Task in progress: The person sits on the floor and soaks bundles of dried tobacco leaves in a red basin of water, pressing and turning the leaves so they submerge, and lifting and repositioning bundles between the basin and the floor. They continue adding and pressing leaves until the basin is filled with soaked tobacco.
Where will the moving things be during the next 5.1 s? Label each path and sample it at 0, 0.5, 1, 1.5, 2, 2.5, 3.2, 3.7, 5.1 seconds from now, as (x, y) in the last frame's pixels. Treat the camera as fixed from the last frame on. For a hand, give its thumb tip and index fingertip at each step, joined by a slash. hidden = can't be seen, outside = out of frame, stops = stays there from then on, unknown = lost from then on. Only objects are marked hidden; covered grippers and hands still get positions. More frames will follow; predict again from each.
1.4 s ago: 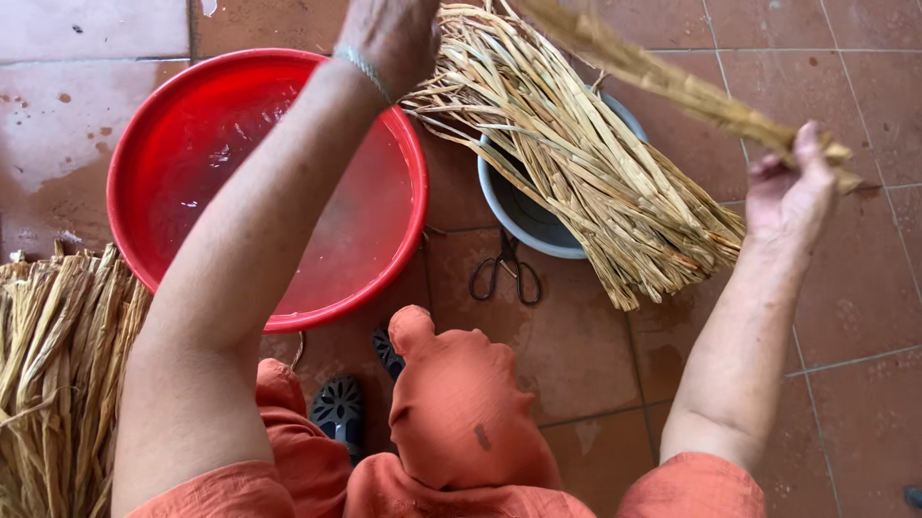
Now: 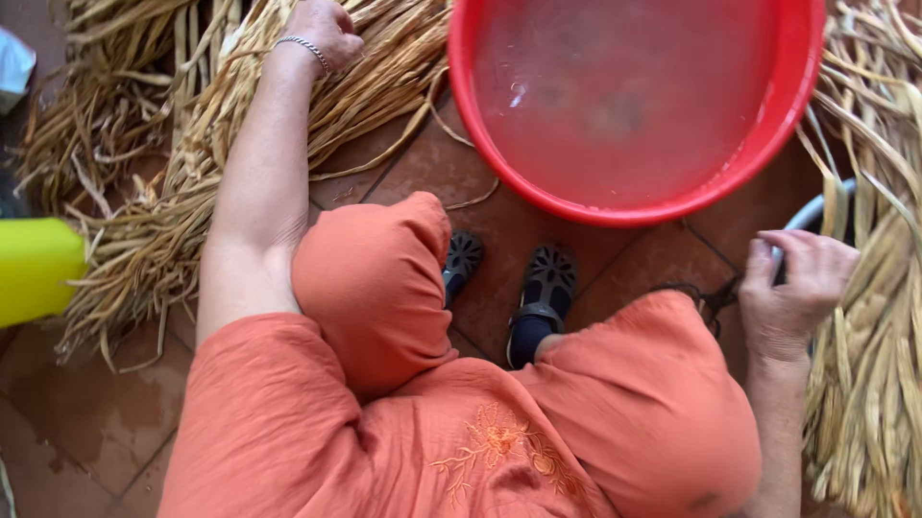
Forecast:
tied bundle of dried leaves: (259, 122) (259, 122) (260, 129) (229, 72) outside outside outside (514, 47) (511, 57)
left hand: (357, 36)/(349, 20) (265, 116)/(205, 91) (276, 174)/(227, 124) unknown
right hand: (770, 260)/(768, 257) (643, 218)/(664, 182) (656, 206)/(670, 180) (655, 202)/(669, 179) (657, 209)/(672, 189) (637, 213)/(652, 191) (601, 227)/(623, 204) (627, 202)/(674, 95) (630, 122)/(621, 109)

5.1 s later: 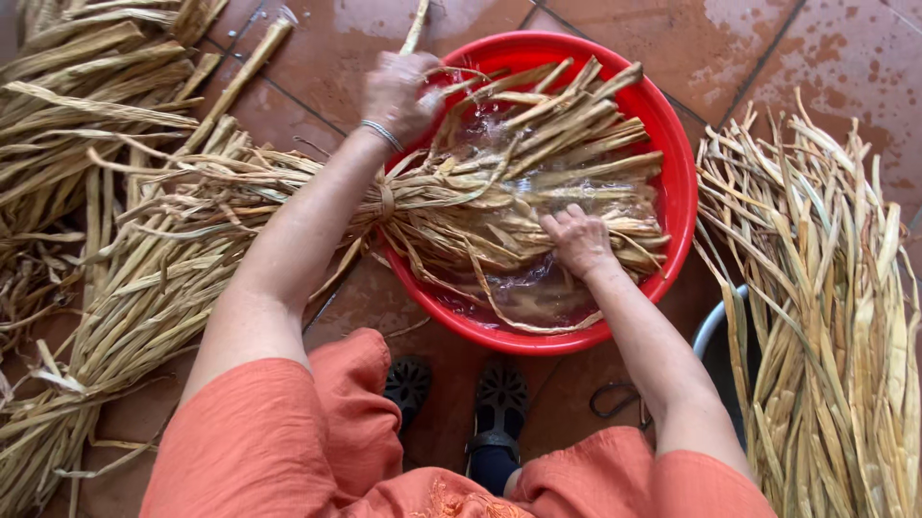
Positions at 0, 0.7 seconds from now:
tied bundle of dried leaves: (439, 194) (463, 194)
left hand: (440, 96)/(440, 81) (483, 171)/(466, 109)
right hand: (557, 236)/(546, 225) (538, 285)/(542, 211)

